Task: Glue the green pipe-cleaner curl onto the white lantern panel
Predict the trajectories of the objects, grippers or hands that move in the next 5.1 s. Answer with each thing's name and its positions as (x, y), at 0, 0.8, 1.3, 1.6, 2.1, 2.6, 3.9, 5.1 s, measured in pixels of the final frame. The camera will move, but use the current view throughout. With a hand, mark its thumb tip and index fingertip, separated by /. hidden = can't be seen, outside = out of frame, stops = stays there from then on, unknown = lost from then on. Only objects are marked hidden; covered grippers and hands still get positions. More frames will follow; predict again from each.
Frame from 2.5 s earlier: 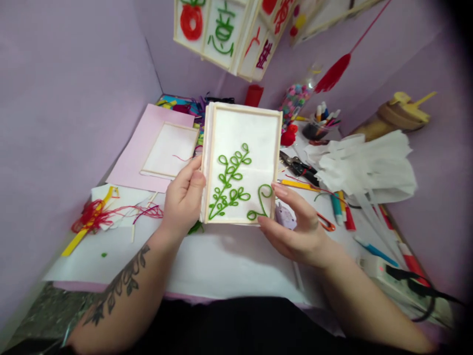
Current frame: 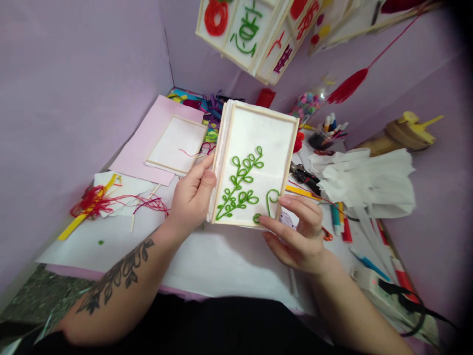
white triangular lantern with green leaf and curl design: (255, 166) (254, 165) (254, 166) (253, 166) (252, 165) (252, 166) (253, 176) (245, 147)
left hand: (216, 171)/(221, 152) (216, 171)/(221, 152) (215, 172)/(220, 152) (216, 172)/(220, 152) (216, 171)/(220, 153) (215, 170)/(218, 152) (216, 173)/(221, 153) (111, 241)/(109, 217)
right hand: (268, 228)/(263, 222) (268, 234)/(262, 222) (267, 233)/(260, 222) (275, 235)/(268, 224) (268, 233)/(260, 219) (275, 233)/(266, 216) (326, 206)/(330, 210) (340, 67)/(333, 93)

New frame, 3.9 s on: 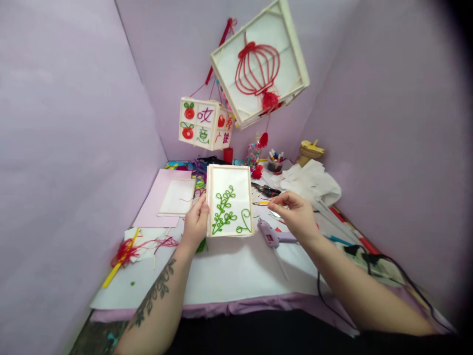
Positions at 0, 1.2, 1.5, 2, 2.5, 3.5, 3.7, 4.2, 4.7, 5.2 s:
white triangular lantern with green leaf and curl design: (230, 201) (215, 188) (170, 190) (167, 192) (173, 195) stops
left hand: (206, 204)/(208, 193) (152, 264)/(148, 250) (153, 262)/(151, 251) (167, 255)/(165, 264) (270, 301)/(273, 284) (258, 326)/(265, 319) (254, 332)/(261, 328) (242, 312)/(239, 306) (126, 332)/(133, 321) (244, 353)/(248, 344)
right hand: (269, 204)/(274, 206) (235, 153)/(238, 160) (176, 155)/(177, 156) (178, 176)/(176, 158) (279, 339)/(262, 316) outside/(259, 336) (277, 354)/(255, 338) (282, 340)/(267, 335) (272, 323)/(257, 315) (270, 347)/outside

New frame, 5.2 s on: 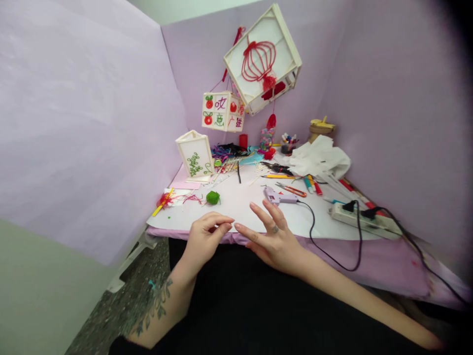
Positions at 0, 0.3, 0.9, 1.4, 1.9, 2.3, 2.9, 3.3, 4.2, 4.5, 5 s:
left hand: (230, 223)/(234, 223) (230, 224)/(235, 223) (236, 232)/(239, 238) (238, 236)/(241, 240) (246, 233)/(244, 241) (246, 232)/(244, 241) (236, 218)/(234, 226) (238, 219)/(237, 228) (234, 224)/(239, 216) (249, 228)/(252, 228) (220, 215)/(221, 220)
right hand: (252, 239)/(236, 228) (251, 244)/(237, 230) (256, 249)/(240, 242) (258, 243)/(241, 242) (260, 241)/(243, 243) (261, 239)/(244, 241) (260, 238)/(241, 237) (262, 245)/(239, 249) (255, 256)/(242, 247) (255, 257)/(244, 250) (255, 260)/(245, 250)

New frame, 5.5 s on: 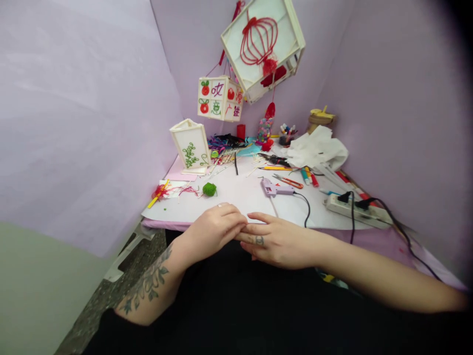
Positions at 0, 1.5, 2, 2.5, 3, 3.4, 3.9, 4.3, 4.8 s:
white triangular lantern with green leaf and curl design: (190, 145) (190, 145) (190, 145) (190, 145) (190, 145) (190, 145) (188, 149) (184, 133) (229, 142)
green yarn ball: (209, 189) (209, 189) (207, 191) (280, 68) (249, 152) (250, 149) (251, 147) stops
left hand: (242, 224)/(247, 228) (167, 202)/(169, 210) (166, 230)/(174, 231) (165, 235)/(172, 236) (180, 203)/(184, 203) (176, 201)/(182, 202) (178, 201)/(183, 197) (181, 202)/(187, 200) (181, 195)/(190, 198)
right hand: (251, 256)/(241, 248) (252, 224)/(243, 218) (208, 198)/(202, 187) (268, 78)/(267, 54) (242, 148)/(244, 148) (216, 140)/(212, 129) (192, 135)/(195, 132) (185, 110)/(189, 109) (229, 106)/(234, 106)

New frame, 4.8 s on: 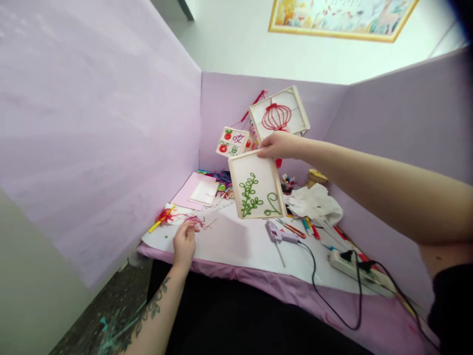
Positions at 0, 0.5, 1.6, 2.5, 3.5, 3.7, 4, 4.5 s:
white triangular lantern with green leaf and curl design: (256, 184) (265, 191) (229, 197) (235, 199) (253, 221) (259, 224) (271, 231) (294, 192)
left hand: (195, 224)/(200, 229) (235, 213)/(245, 216) unknown
right hand: (260, 156)/(263, 157) (278, 167)/(283, 171) (247, 237)/(256, 209) (263, 260)/(272, 233) (307, 201)/(291, 194) (303, 204)/(289, 199) (307, 202)/(302, 196) (315, 178)/(312, 176)

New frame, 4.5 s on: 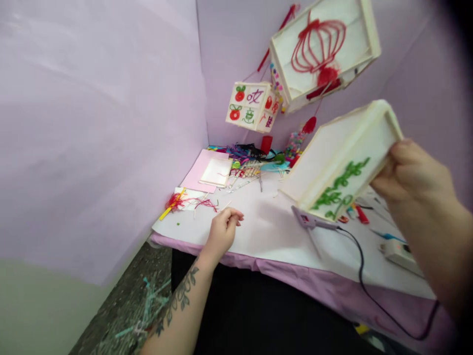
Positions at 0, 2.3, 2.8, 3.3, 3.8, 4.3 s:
white triangular lantern with green leaf and curl design: (340, 166) (298, 170) (304, 150) (356, 142) (282, 153) (260, 162)
right hand: (378, 142)/(376, 140) (326, 130)/(321, 134) (336, 119)/(338, 119) (405, 113)/(414, 108) (313, 119)/(311, 124) (276, 132)/(279, 136)

